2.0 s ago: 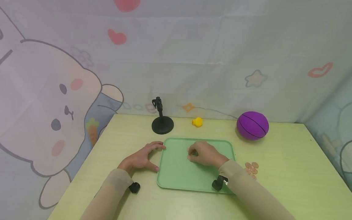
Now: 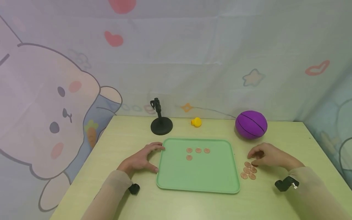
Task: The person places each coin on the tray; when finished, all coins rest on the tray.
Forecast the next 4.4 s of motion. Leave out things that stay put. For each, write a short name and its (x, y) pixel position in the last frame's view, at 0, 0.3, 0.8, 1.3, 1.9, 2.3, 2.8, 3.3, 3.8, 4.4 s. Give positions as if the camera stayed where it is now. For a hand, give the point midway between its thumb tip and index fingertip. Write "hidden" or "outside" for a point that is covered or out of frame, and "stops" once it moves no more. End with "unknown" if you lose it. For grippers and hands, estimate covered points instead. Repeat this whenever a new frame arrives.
copper coin: (255, 164) (255, 164) (254, 164) (254, 163) (254, 162) (254, 161) (253, 161) (253, 161) (252, 159) (242, 154)
right hand: (243, 158) (247, 161) (246, 161) (247, 160) (247, 160) (246, 159) (246, 158) (245, 159) (244, 158) (236, 154)

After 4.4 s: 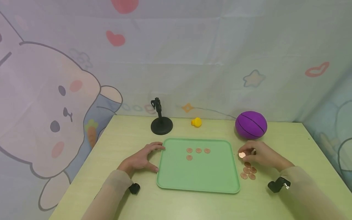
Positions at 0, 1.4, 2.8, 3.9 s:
copper coin: (242, 155) (205, 155) (199, 158) (199, 158)
right hand: (236, 154) (201, 153) (194, 155) (195, 154)

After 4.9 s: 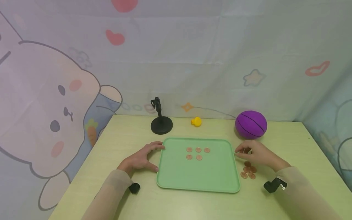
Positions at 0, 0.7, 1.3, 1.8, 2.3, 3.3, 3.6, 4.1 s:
right hand: (231, 151) (242, 160) (242, 160) (241, 158) stops

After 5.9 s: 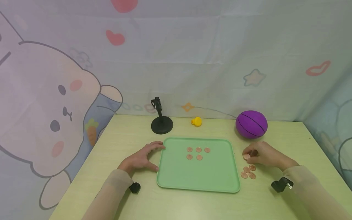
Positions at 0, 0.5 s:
copper coin: (246, 156) (234, 153)
right hand: (239, 155) (227, 151)

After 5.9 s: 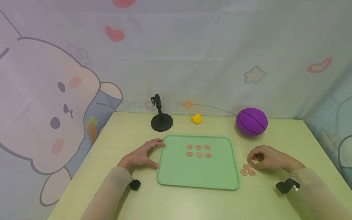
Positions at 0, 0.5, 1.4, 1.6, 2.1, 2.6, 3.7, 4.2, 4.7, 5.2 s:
copper coin: (251, 164) (251, 164) (252, 164) (252, 164) (253, 162) (251, 162) (251, 158) (254, 157) (255, 157) (243, 153)
right hand: (245, 161) (246, 162) (246, 162) (247, 162) (246, 159) (244, 159) (244, 155) (246, 156) (247, 156) (236, 152)

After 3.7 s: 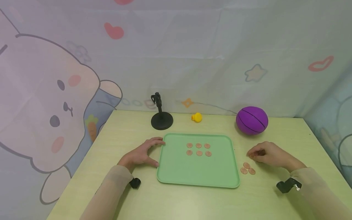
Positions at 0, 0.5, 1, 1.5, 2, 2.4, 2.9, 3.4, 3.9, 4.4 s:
copper coin: (251, 156) (254, 156) (255, 156) (243, 152) (222, 151) (208, 153) (196, 157) (190, 161) stops
right hand: (244, 154) (246, 155) (247, 154) (237, 151) (217, 150) (203, 151) (192, 156) (188, 160) stops

